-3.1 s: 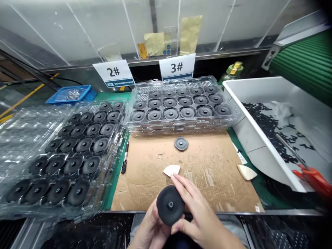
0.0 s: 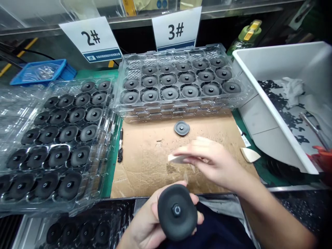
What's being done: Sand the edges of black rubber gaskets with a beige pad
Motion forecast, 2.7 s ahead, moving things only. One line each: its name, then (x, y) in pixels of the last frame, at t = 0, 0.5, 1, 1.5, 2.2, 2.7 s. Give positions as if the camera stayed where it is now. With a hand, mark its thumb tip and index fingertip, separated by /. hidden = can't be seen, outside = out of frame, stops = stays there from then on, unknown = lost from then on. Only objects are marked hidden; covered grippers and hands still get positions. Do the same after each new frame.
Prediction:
black rubber gasket: (177, 212) (177, 202) (170, 193) (163, 176) (164, 188) (171, 208)
beige wedge-shaped sanding pad: (177, 159) (188, 173) (165, 183) (192, 160) (178, 184) (151, 196)
left hand: (182, 207)/(188, 184) (179, 194)/(185, 177) (161, 186)/(174, 175) (153, 181)/(159, 160) (153, 190)/(155, 166) (171, 201)/(177, 177)
right hand: (187, 162)/(173, 161) (200, 177)/(183, 169) (181, 185)/(163, 189) (191, 167)/(183, 155) (182, 186)/(169, 182) (180, 194)/(156, 197)

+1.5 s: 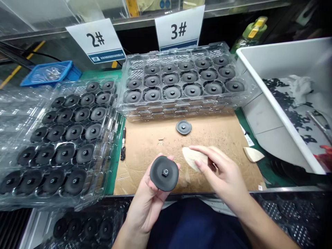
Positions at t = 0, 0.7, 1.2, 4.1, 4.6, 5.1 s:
black rubber gasket: (164, 174) (165, 185) (172, 205) (126, 191) (145, 200) (162, 210)
beige wedge-shaped sanding pad: (193, 158) (179, 181) (153, 192) (120, 212) (145, 170) (148, 174)
left hand: (155, 178)/(161, 158) (154, 187)/(157, 164) (171, 197)/(179, 175) (119, 217)/(128, 165) unknown
right hand: (192, 166)/(184, 154) (183, 184)/(170, 179) (181, 190)/(157, 192) (132, 204)/(124, 193) (157, 204)/(137, 189) (170, 184)/(151, 175)

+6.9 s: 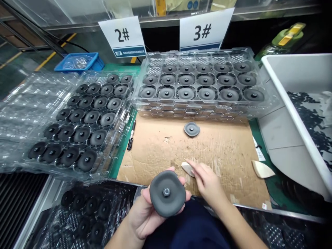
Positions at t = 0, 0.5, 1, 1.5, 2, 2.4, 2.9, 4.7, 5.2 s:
black rubber gasket: (168, 194) (174, 199) (172, 200) (164, 177) (153, 172) (154, 189) (156, 189) (152, 195) (153, 187)
beige wedge-shaped sanding pad: (188, 168) (177, 182) (153, 184) (189, 158) (141, 167) (151, 179) (166, 157) (132, 185) (186, 161)
left hand: (150, 192)/(170, 171) (165, 196)/(180, 181) (161, 185)/(175, 177) (149, 182)/(161, 160) (150, 184)/(153, 163) (144, 187)/(154, 165) (136, 189)/(156, 168) (143, 195)/(154, 174) (131, 198)/(154, 167)
right hand: (197, 170)/(189, 160) (184, 186)/(165, 183) (181, 191)/(157, 188) (194, 165)/(186, 154) (155, 184)/(142, 168) (170, 184)/(147, 184) (171, 154)/(162, 150) (160, 181)/(140, 183) (190, 167)/(183, 156)

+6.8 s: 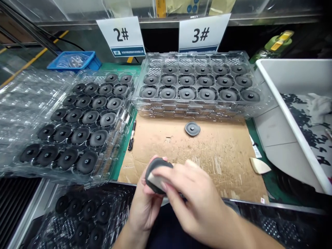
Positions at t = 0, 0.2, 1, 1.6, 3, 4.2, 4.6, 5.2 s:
black rubber gasket: (158, 174) (159, 176) (161, 180) (162, 187) hidden hidden hidden hidden
beige wedge-shaped sanding pad: (156, 180) (147, 187) (168, 157) stops
black rubber gasket: hidden hidden hidden hidden hidden (214, 182) (191, 168) (191, 162)
right hand: (161, 189)/(147, 178) (166, 195)/(149, 183) (176, 164)/(172, 157) (173, 198)/(170, 185) (172, 181)/(171, 175) (208, 188)/(199, 154) (196, 197)/(217, 156) (185, 182)/(196, 153)

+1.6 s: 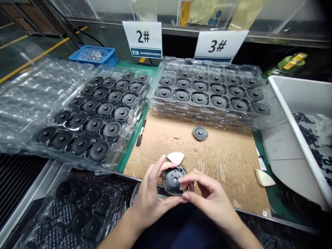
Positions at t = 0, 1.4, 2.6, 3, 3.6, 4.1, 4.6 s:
black rubber gasket: hidden hidden (229, 182) (202, 168) (202, 162) (194, 168) (160, 157)
right hand: (185, 193)/(182, 180) (177, 180)/(177, 174) (221, 187)/(219, 152) (204, 196)/(229, 160) (193, 181)/(206, 155) (195, 182)/(196, 160) (179, 161)/(181, 148)

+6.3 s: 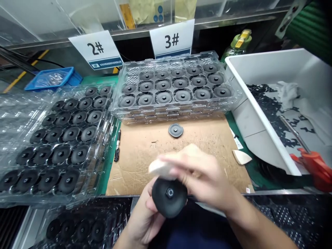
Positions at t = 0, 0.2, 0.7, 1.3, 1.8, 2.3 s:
beige wedge-shaped sanding pad: (160, 168) (184, 164) (167, 171) (176, 167) (144, 171) (151, 189)
black rubber gasket: (170, 195) (164, 193) (160, 183) (155, 171) (154, 189) (155, 197)
left hand: (156, 202)/(170, 172) (149, 199)/(165, 169) (152, 186)/(160, 165) (145, 176)/(154, 161) (153, 181)/(156, 168) (163, 189)/(164, 172)
right hand: (176, 174)/(160, 167) (188, 163)/(180, 155) (182, 183)/(161, 177) (182, 168)/(175, 162) (153, 185)/(139, 173) (165, 195)/(146, 195)

